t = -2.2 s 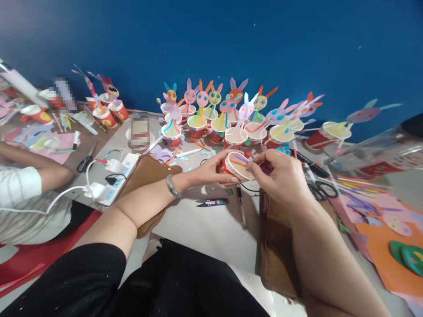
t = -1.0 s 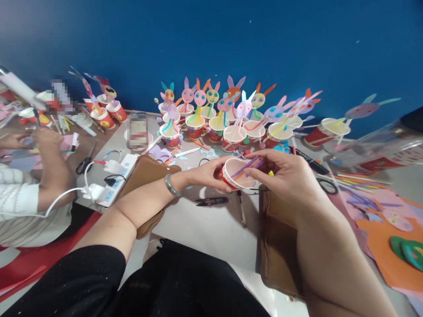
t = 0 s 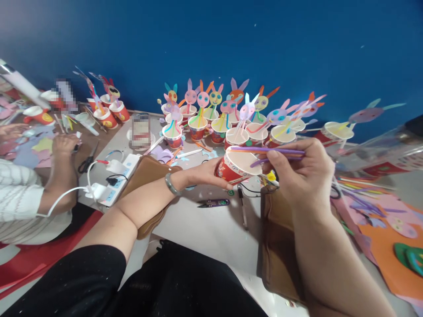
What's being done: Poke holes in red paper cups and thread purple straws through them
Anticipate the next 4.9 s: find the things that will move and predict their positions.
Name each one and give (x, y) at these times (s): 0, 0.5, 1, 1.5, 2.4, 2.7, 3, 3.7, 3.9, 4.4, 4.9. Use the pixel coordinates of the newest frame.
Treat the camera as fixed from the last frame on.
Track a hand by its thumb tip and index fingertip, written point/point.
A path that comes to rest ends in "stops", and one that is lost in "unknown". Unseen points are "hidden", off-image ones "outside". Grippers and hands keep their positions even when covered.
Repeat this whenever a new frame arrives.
red paper cup: (238, 165) (235, 167) (239, 173) (238, 171) (223, 155) (221, 153) (220, 156) (227, 156) (227, 156) (231, 157) (233, 166)
bunch of purple and orange straws: (268, 153) (300, 150) (273, 157) (257, 156) (271, 151) (248, 160) (229, 178) stops
black thread snips: (214, 203) (214, 203) (214, 203) (214, 203) (214, 203) (214, 203) (214, 203) (214, 203) (211, 204) (228, 200) (251, 185)
left hand: (236, 192)/(246, 164) (241, 185)/(241, 161) (241, 192)/(241, 157) (243, 193)/(240, 156) (231, 161)/(222, 143) (224, 153)/(216, 136) (223, 152)/(215, 146) (227, 148)/(221, 151) (228, 151)/(226, 152) (229, 158)/(229, 157) (225, 174)/(227, 175)
right hand: (265, 152)/(280, 154) (284, 146)/(304, 149) (266, 150)/(273, 152) (247, 152)/(252, 155) (268, 142)/(272, 150) (240, 159)/(242, 162) (242, 167)/(243, 169) (232, 196)/(237, 196) (224, 205)/(216, 200) (229, 199)/(227, 198) (242, 179)/(241, 171)

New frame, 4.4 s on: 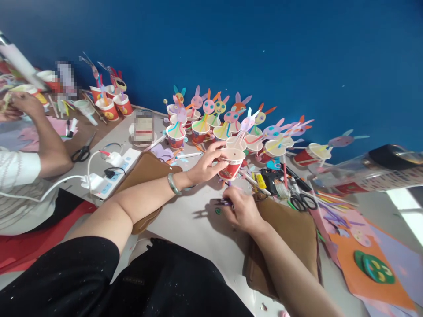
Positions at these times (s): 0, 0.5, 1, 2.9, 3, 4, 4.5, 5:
red paper cup: (231, 163) (232, 172) (234, 173) (225, 177) (224, 177) (225, 176) (224, 175) (224, 167)
black thread snips: (225, 203) (247, 191) (234, 195) hidden (244, 182) stops
left hand: (229, 163)/(229, 163) (223, 178)/(226, 179) (220, 166)/(231, 157) (233, 172)/(227, 173) (231, 170)/(226, 173) (230, 172)/(223, 174) (231, 172)/(223, 175) (228, 172)/(220, 178)
right hand: (224, 202)/(222, 201) (238, 184)/(237, 177) (234, 187)/(228, 184) unknown

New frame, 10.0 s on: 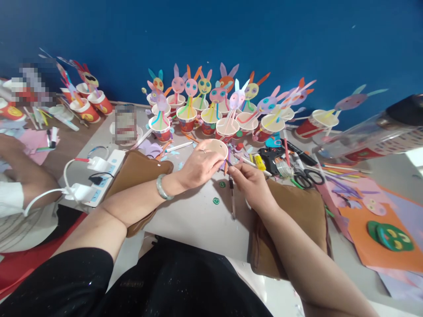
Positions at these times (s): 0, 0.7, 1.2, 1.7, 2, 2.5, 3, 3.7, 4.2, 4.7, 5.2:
red paper cup: (215, 153) (215, 154) (217, 157) (216, 162) (218, 156) (222, 163) (228, 163) (242, 154) (228, 156) stops
black thread snips: (233, 167) (234, 167) (235, 169) (233, 168) (233, 169) (258, 169) (255, 168) (254, 177) (232, 191) (243, 184) (247, 185)
left hand: (224, 160)/(220, 164) (224, 160)/(220, 164) (224, 160)/(222, 164) (226, 162)/(222, 164) (225, 160)/(220, 165) (223, 149)/(216, 151) (225, 157)/(224, 156) (229, 164)/(222, 150) (231, 170)/(228, 145) (224, 171)/(226, 145) (230, 176)/(231, 148)
right hand: (229, 165)/(229, 175) (228, 165)/(229, 173) (230, 162)/(227, 177) (227, 167)/(231, 178) (227, 165)/(229, 179) (233, 165)/(255, 177) (223, 173)/(248, 179) (232, 167)/(248, 179) (223, 176)/(230, 182) (226, 173)/(242, 187) (228, 171)/(244, 185)

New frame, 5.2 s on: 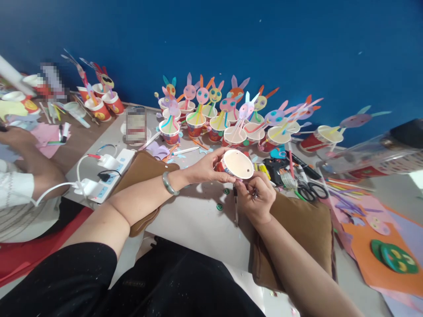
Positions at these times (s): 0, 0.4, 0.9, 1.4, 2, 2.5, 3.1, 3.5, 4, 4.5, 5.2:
red paper cup: (235, 166) (235, 167) (233, 171) (233, 172) (233, 173) (236, 171) (235, 170) (229, 167) (224, 170) stops
black thread snips: (253, 193) (253, 190) (249, 193) (249, 192) (247, 189) (246, 189) (247, 187) (248, 174) (239, 175) stops
left hand: (238, 183)/(239, 156) (237, 183)/(236, 156) (234, 187)/(237, 161) (233, 190)/(235, 165) (231, 191)/(235, 164) (233, 185)/(237, 168) (235, 181)/(233, 180) (234, 169)/(229, 169) (229, 167)/(225, 168) stops
right hand: (234, 178)/(250, 193) (237, 179)/(243, 174) (237, 183)/(241, 179) (234, 182)/(240, 181) (230, 183)/(241, 184) (231, 182)/(242, 184) (234, 181)/(243, 177) (239, 176)/(243, 177) (234, 175)/(233, 179) stops

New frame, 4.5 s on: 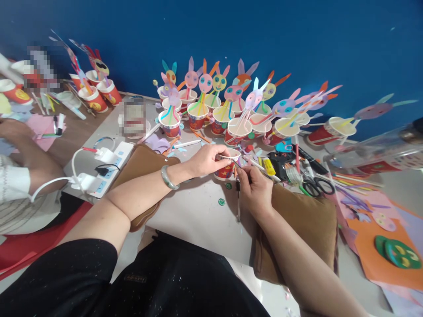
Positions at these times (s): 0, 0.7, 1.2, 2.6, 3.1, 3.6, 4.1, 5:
red paper cup: (226, 165) (226, 166) (225, 166) (227, 159) (235, 152) (231, 153) (231, 153) (232, 157)
black thread snips: (242, 170) (241, 171) (241, 170) (243, 171) (254, 166) (250, 169) stops
left hand: (231, 162)/(227, 162) (231, 161)/(226, 161) (231, 160)/(226, 159) (233, 163)/(228, 165) (241, 172)/(229, 129) (241, 176)/(236, 146) stops
right hand: (237, 168)/(237, 173) (236, 170)/(238, 171) (236, 171)/(238, 172) (237, 168)/(239, 176) (253, 164)/(251, 175) (248, 168)/(248, 175) (250, 165)/(249, 177) (249, 167)/(244, 180)

